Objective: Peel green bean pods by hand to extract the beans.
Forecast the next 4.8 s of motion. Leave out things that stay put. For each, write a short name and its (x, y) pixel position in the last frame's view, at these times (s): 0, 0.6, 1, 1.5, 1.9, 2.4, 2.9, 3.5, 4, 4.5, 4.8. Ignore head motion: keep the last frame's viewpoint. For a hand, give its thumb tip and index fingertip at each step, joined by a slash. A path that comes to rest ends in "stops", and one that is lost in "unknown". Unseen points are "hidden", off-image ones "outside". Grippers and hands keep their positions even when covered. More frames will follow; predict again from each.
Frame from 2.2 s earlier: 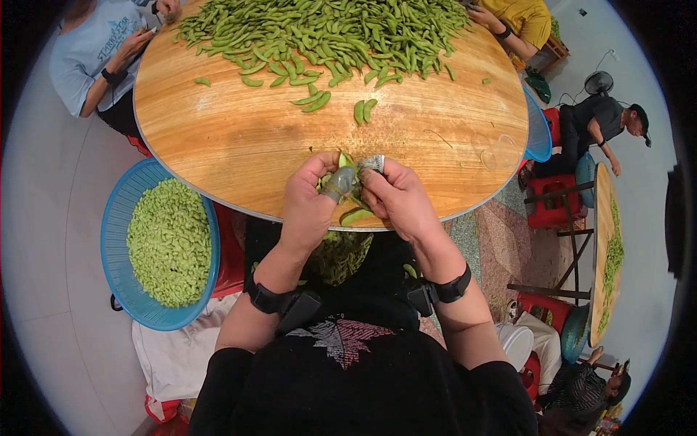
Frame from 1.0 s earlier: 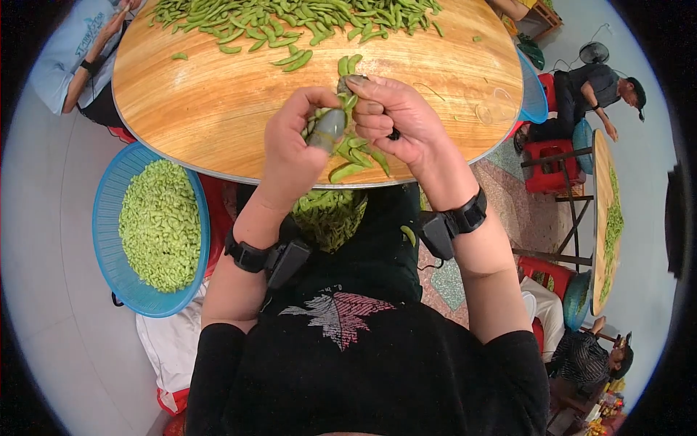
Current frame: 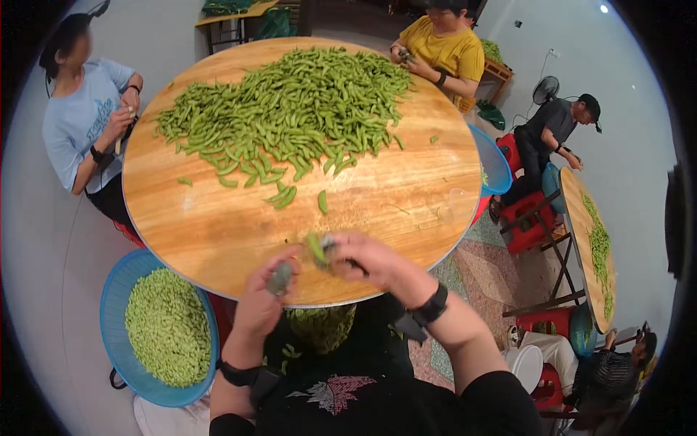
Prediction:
small black-handled peeling tool: (351, 263) (338, 279) (328, 279) (338, 254) (355, 240) (328, 256) (318, 253) (328, 191) (333, 267) (327, 274) (329, 253)
green bean pod: (316, 249) (306, 260) (308, 270) (322, 266) (333, 233) (310, 250) (303, 251) (315, 249) hidden hidden hidden
green bean pod: (322, 202) (322, 202) (322, 202) (322, 202) (322, 202) (322, 202) (322, 202) (314, 190) (295, 255) (297, 269) (291, 250)
left hand: (289, 274)/(294, 251) (308, 258)/(304, 256) (309, 263)/(309, 261) (323, 262)/(327, 247) (296, 244)/(297, 226) (303, 240)/(302, 226) (295, 243)/(301, 229) (275, 238)/(281, 225) (290, 249)/(289, 238) (287, 249)/(299, 250) (309, 250)/(307, 245)
right hand: (329, 252)/(323, 254) (324, 264)/(326, 279) (320, 269)/(324, 282) (329, 253)/(333, 258) (343, 240)/(351, 248) (319, 258)/(326, 258) (312, 253)/(325, 256) (324, 199)/(329, 197) (318, 250)/(323, 267) (315, 259)/(316, 272) (318, 250)/(322, 261)

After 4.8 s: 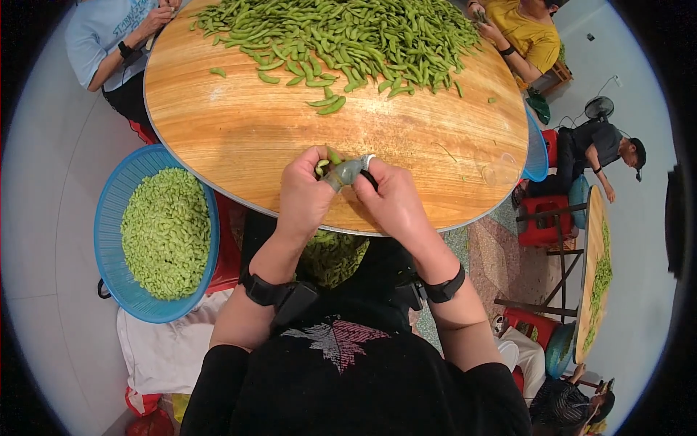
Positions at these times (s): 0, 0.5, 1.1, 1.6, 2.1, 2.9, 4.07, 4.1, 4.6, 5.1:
small black-handled peeling tool: (368, 178) (368, 111) (383, 163) (379, 181) (365, 136) (362, 188) (368, 188) (364, 195) (358, 175) (353, 156)
green bean pod: (333, 160) (352, 165) (352, 165) (352, 165) (352, 165) hidden hidden hidden hidden hidden
green bean pod: (332, 106) (332, 106) (332, 106) (332, 106) (350, 126) (347, 170) (350, 166) (347, 162) (342, 156) (328, 142)
left hand: (346, 168)/(345, 162) (329, 171)/(339, 153) (353, 186)/(343, 160) (351, 199)/(352, 184) (319, 156)/(325, 141) (342, 165)/(349, 159) (331, 145)/(329, 132) (329, 146)/(328, 133) (328, 155)/(331, 143) (317, 151)/(325, 133)
right hand: (357, 172)/(357, 184) (350, 115)/(357, 115) (363, 168)/(359, 150) (368, 182)/(368, 167) (357, 146)/(367, 134) (360, 179)/(361, 196) (371, 178)/(372, 191) (366, 187)/(369, 199) (332, 185)/(349, 184) (335, 156)/(342, 162)

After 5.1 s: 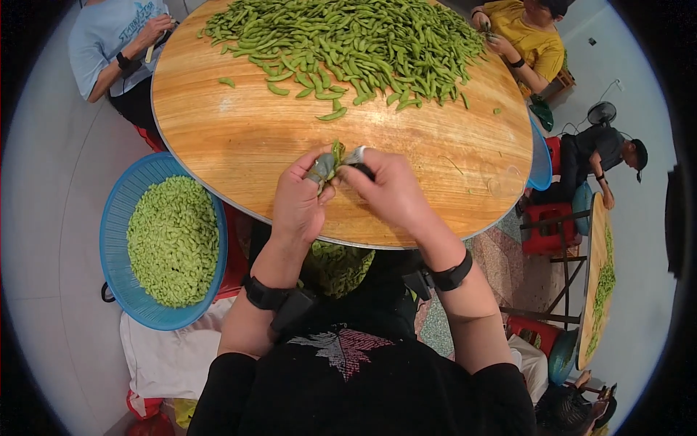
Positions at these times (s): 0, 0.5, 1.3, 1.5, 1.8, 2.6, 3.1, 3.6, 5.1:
small black-handled peeling tool: (362, 170) (354, 112) (368, 202) (369, 210) (382, 196) (399, 215) (389, 196) (447, 145) (387, 128)
green bean pod: (337, 155) (363, 185) hidden hidden hidden hidden hidden hidden hidden
green bean pod: (332, 114) (333, 115) (344, 172) (347, 186) (346, 171) (354, 193) (358, 206) (355, 177) hidden
left hand: (326, 165)/(334, 147) (158, 201)/(157, 181) (340, 172)/(348, 165) (341, 175)/(352, 175) (359, 190)/(359, 182) (362, 203)/(383, 178) (347, 196)/(350, 182) (160, 218)/(161, 199) (338, 160)/(355, 129)
right hand: (345, 171)/(351, 176) (347, 119)/(353, 111) (360, 187)/(357, 203) (363, 194)/(359, 206) (364, 193)/(362, 206) (384, 180)/(382, 182) (373, 191)/(370, 192) (437, 144)/(440, 145) (386, 130)/(390, 122)

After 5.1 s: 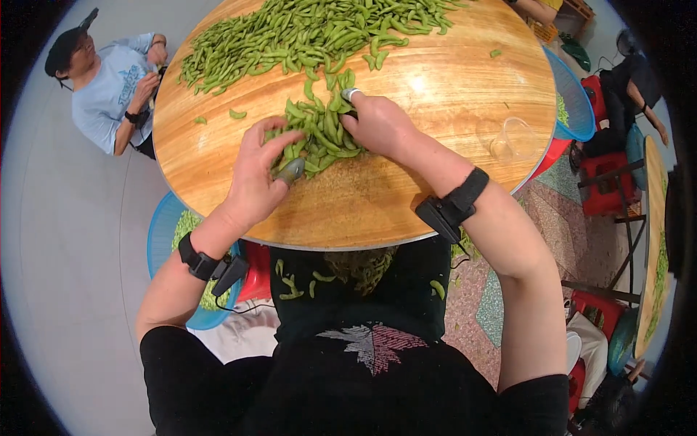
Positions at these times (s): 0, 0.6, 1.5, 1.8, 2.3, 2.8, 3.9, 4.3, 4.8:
small black-handled peeling tool: (351, 113) (376, 178) (320, 162) (326, 166) (339, 229) (365, 178) (321, 229) (334, 238) (361, 215)
green bean pod: hidden hidden (288, 163) (294, 166) (292, 299) hidden hidden hidden hidden
left hand: (291, 167)/(296, 134) (280, 175)/(282, 166) (269, 176)/(267, 167) (285, 182)/(282, 158) (289, 262)/(294, 254) (289, 171)/(303, 156) (301, 214)/(303, 203) (312, 229)/(310, 217) (305, 225)/(312, 191)
right hand: (348, 117)/(355, 105) (367, 184)/(375, 176) (306, 165)/(303, 158) (306, 170)/(300, 168) (320, 233)/(321, 224) (349, 178)/(354, 165) (318, 225)/(318, 239) (321, 230)/(313, 233) (344, 209)/(344, 200)

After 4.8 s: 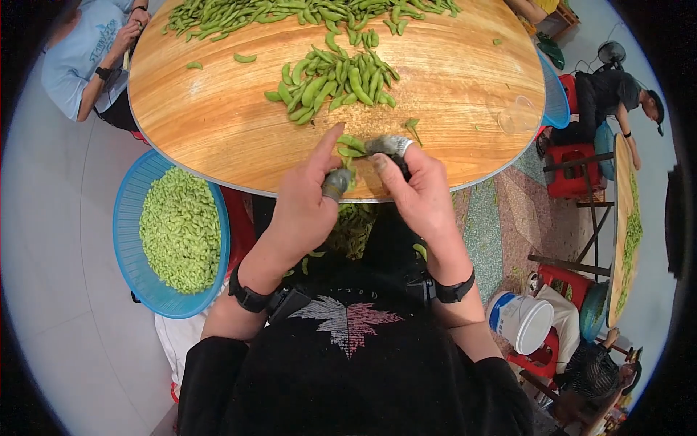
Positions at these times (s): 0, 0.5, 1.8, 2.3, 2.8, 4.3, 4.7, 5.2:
small black-handled peeling tool: (399, 165) (418, 127) (380, 184) (373, 145) (375, 154) (399, 145) (397, 155) (395, 182)
green bean pod: (352, 143) (352, 143) (352, 143) (348, 141) (332, 137) (363, 154) (371, 180) (373, 158)
left hand: (332, 175)/(344, 137) (360, 176)/(367, 147) (362, 179)/(361, 164) (334, 209)/(360, 186) (336, 154)/(335, 140) (359, 166)/(360, 129) (366, 175)/(369, 126) (368, 170)/(371, 149)
right hand: (382, 157)/(378, 149) (404, 125)/(402, 129) (377, 177)/(362, 175) (363, 148)/(372, 137) (355, 150)/(355, 150) (391, 138)/(381, 145) (381, 152)/(375, 140) (388, 141)/(386, 138)

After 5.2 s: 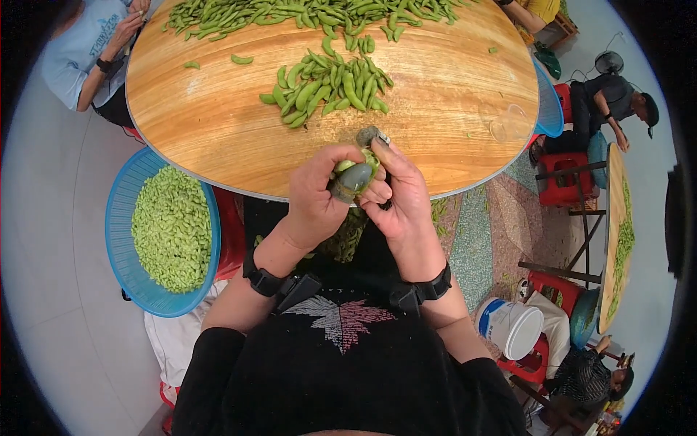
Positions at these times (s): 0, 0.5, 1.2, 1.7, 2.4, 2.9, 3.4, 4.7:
small black-handled peeling tool: (386, 187) (391, 172) (373, 157) (368, 189) (368, 197) (361, 193) (383, 182) (384, 169)
green bean pod: (348, 151) (348, 151) (344, 152) (335, 153) (341, 167) (348, 178) (330, 165) hidden
left hand: (360, 175)/(363, 154) (351, 188)/(364, 166) (330, 179)/(329, 154) (338, 156)/(338, 151) (332, 151)/(341, 152) (340, 161)/(345, 158) (357, 169)/(355, 156) (355, 146)/(358, 130)
right hand: (380, 146)/(378, 144) (373, 161)/(376, 157) (356, 156)/(361, 160) (368, 163)/(352, 172) (361, 175)/(350, 189) (361, 172)/(349, 185) (369, 173)/(363, 181) (377, 154)/(374, 162)

